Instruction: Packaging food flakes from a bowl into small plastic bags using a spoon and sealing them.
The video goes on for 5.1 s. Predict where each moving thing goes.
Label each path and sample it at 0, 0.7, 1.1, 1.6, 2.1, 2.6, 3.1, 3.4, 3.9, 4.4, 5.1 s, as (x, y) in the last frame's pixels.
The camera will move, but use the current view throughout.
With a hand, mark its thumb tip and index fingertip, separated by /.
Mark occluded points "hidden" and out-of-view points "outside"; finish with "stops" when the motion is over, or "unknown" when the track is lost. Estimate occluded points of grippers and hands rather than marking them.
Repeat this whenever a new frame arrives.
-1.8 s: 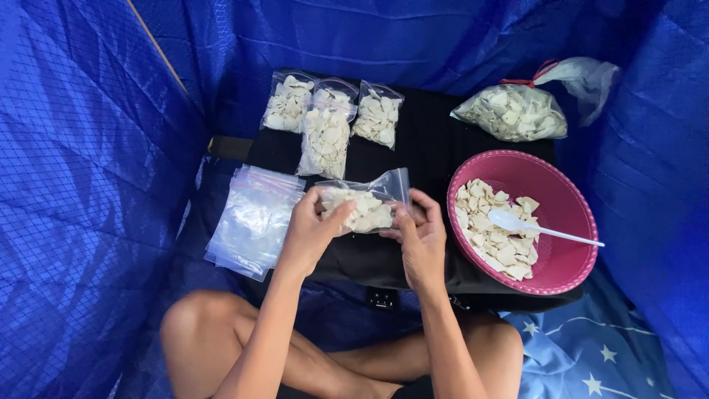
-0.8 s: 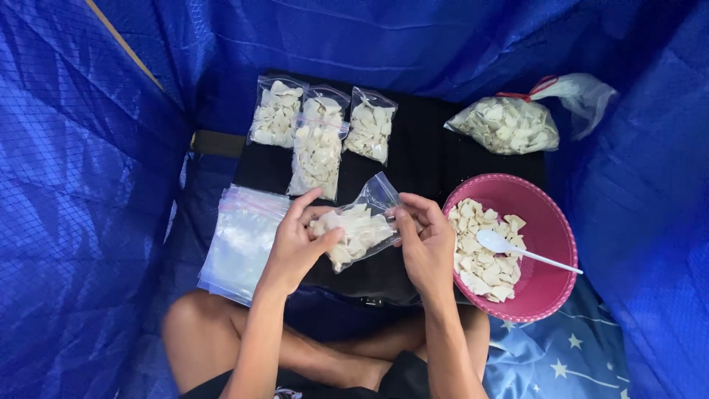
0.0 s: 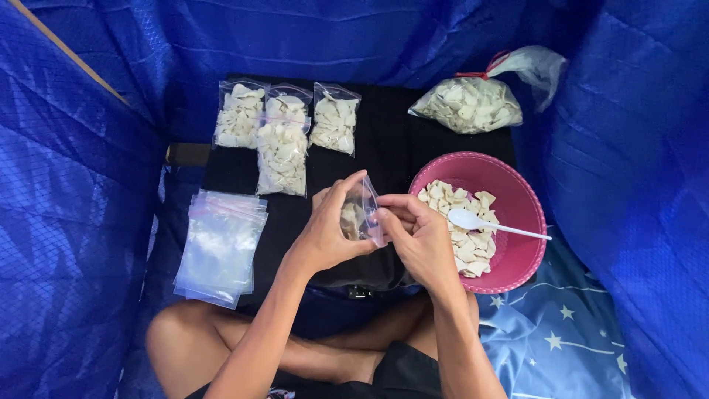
small clear zip bag of flakes: (359, 214) (385, 220) stops
white plastic spoon: (491, 225) (494, 215) (469, 229) (531, 235) (500, 226) (485, 227) (490, 224) (473, 226) (461, 220) (474, 229) (459, 212)
left hand: (379, 247)/(366, 172) (412, 251)/(389, 191) (414, 254)/(391, 188) (418, 255)/(394, 189) (416, 255)/(393, 189) (414, 255)/(392, 188) (415, 255)/(393, 188) (413, 254)/(392, 188) stops
right hand: (382, 214)/(377, 200) (509, 227)/(504, 219) (472, 236)/(476, 240) (549, 245)/(545, 245) (519, 234)/(514, 233) (492, 235)/(484, 231) (503, 233)/(506, 231) (484, 236)/(478, 231) (479, 232)/(472, 224) (493, 236)/(493, 236) (477, 219)/(475, 214)

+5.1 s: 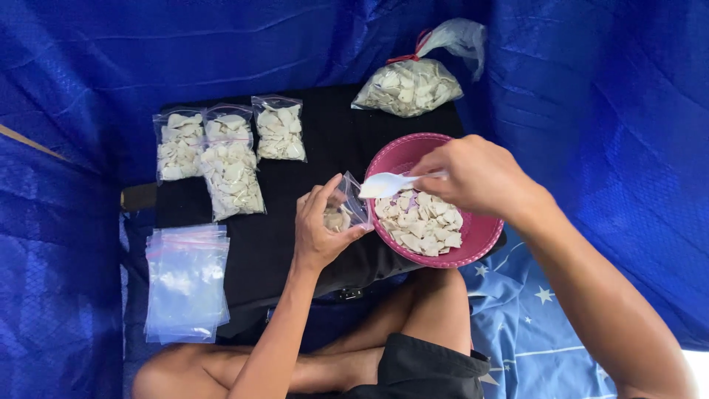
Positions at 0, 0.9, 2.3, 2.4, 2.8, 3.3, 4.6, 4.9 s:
small clear zip bag of flakes: (345, 207) (325, 213) (303, 186) (302, 197) (301, 178) (282, 175) (302, 211) (331, 208)
white plastic spoon: (401, 182) (428, 206) stops
left hand: (373, 230)/(340, 175) (355, 236)/(291, 176) (283, 184)/(234, 152) (284, 189)/(273, 182) (266, 185)/(241, 159) (285, 193)/(287, 185) (286, 208)/(280, 191) (362, 235)/(328, 174)
right hand: (423, 185)/(422, 181) (344, 216)/(346, 216) (306, 219)/(311, 203) (303, 223)/(306, 205) (316, 203)/(317, 189) (319, 187)/(307, 184) (325, 194)/(329, 209) (350, 210)/(353, 222)

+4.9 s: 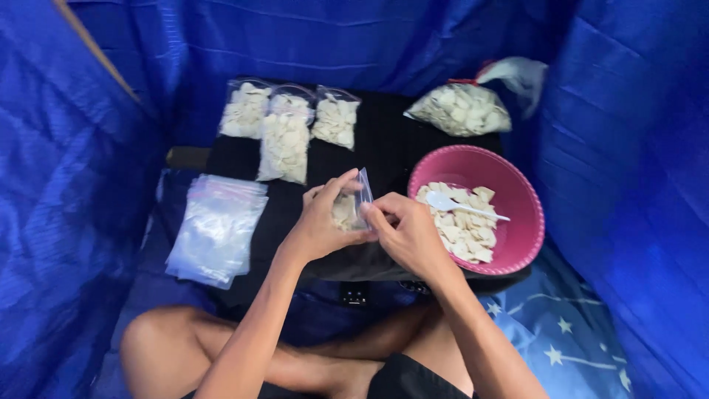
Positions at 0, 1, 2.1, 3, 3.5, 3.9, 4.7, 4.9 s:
small clear zip bag of flakes: (351, 204) (380, 216) (376, 212) (378, 213) stops
white plastic spoon: (462, 206) (508, 230) (482, 211) (461, 219) (474, 218) (482, 218) (495, 222) (496, 220)
left hand: (374, 239)/(356, 174) (403, 253)/(391, 180) (399, 241)/(383, 174) (404, 236)/(384, 171) (402, 235)/(382, 169) (403, 236)/(383, 172) stops
right hand: (369, 206)/(369, 221) (535, 234)/(534, 237) (501, 222)/(488, 228) (466, 228)/(460, 227) (480, 230)/(469, 224) (485, 229)/(476, 224) (503, 231)/(496, 235) (508, 234)/(501, 234)

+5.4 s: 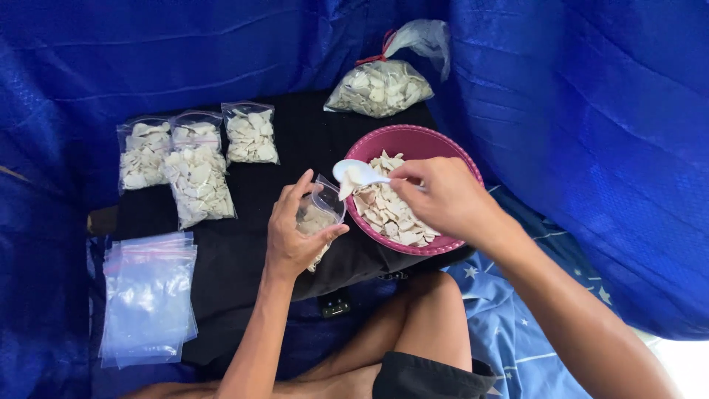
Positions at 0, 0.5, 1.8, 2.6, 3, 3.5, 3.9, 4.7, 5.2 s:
small clear zip bag of flakes: (319, 215) (317, 215) (320, 214) (320, 215) (319, 215) (319, 217) (317, 214) (313, 211) (279, 229)
white plastic spoon: (373, 177) (361, 186) (417, 171) (416, 181) (414, 181) (353, 198) (329, 202) (399, 194) (399, 194)
left hand: (353, 230)/(312, 173) (352, 230)/(310, 171) (353, 231)/(311, 173) (351, 230)/(309, 174) (351, 231)/(310, 173) (352, 230)/(309, 172) (351, 231)/(309, 173) (349, 227)/(292, 170) (298, 238)/(286, 237)
right hand: (398, 187)/(390, 184) (382, 191)/(379, 194) (436, 180)/(436, 186) (429, 190)/(420, 187) (430, 190)/(420, 188) (380, 198)/(375, 204) (351, 198)/(361, 198) (340, 216)/(336, 197) (294, 209)/(268, 202)

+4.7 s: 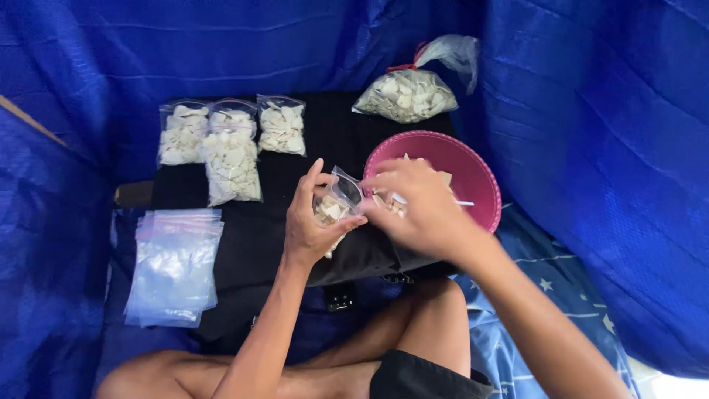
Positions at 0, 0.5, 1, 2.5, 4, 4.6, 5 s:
small clear zip bag of flakes: (336, 203) (302, 216) (295, 205) (265, 250) (261, 215) (262, 212) (259, 224)
left hand: (368, 222)/(321, 162) (318, 227)/(306, 225) (278, 239)/(256, 202) (268, 273)/(257, 239) (231, 209)/(184, 181) (233, 205)/(211, 181) (213, 200)/(237, 169)
right hand: (363, 209)/(360, 190) (322, 196)/(299, 187) (294, 212)/(299, 179) (293, 214)/(289, 220) (278, 232)/(281, 203) (284, 227)/(284, 203) (286, 230)/(280, 205)

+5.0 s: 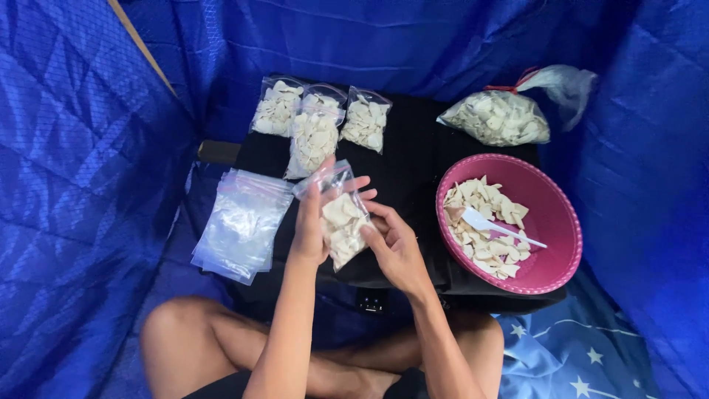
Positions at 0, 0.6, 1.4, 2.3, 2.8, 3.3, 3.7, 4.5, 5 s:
small clear zip bag of flakes: (338, 215) (359, 191) (409, 221) (407, 217) stops
white plastic spoon: (497, 228) (497, 228) (503, 233) (521, 231) (571, 226) (517, 217) (521, 214) (499, 196) (535, 245)
left hand: (308, 182)/(331, 159) (395, 209)/(355, 143) (422, 242)/(416, 192) (421, 231)/(413, 188) (424, 234)/(413, 189) (423, 233)/(413, 190) (424, 232)/(413, 188) (415, 225)/(410, 183) (421, 226)/(415, 191)
right hand: (361, 228)/(360, 202) (383, 233)/(396, 201) (521, 234)/(510, 224) (544, 248)/(529, 248) (594, 239)/(592, 250) (536, 221)/(525, 222) (540, 223)/(524, 222) (535, 210)/(527, 209) (564, 244)/(551, 248)

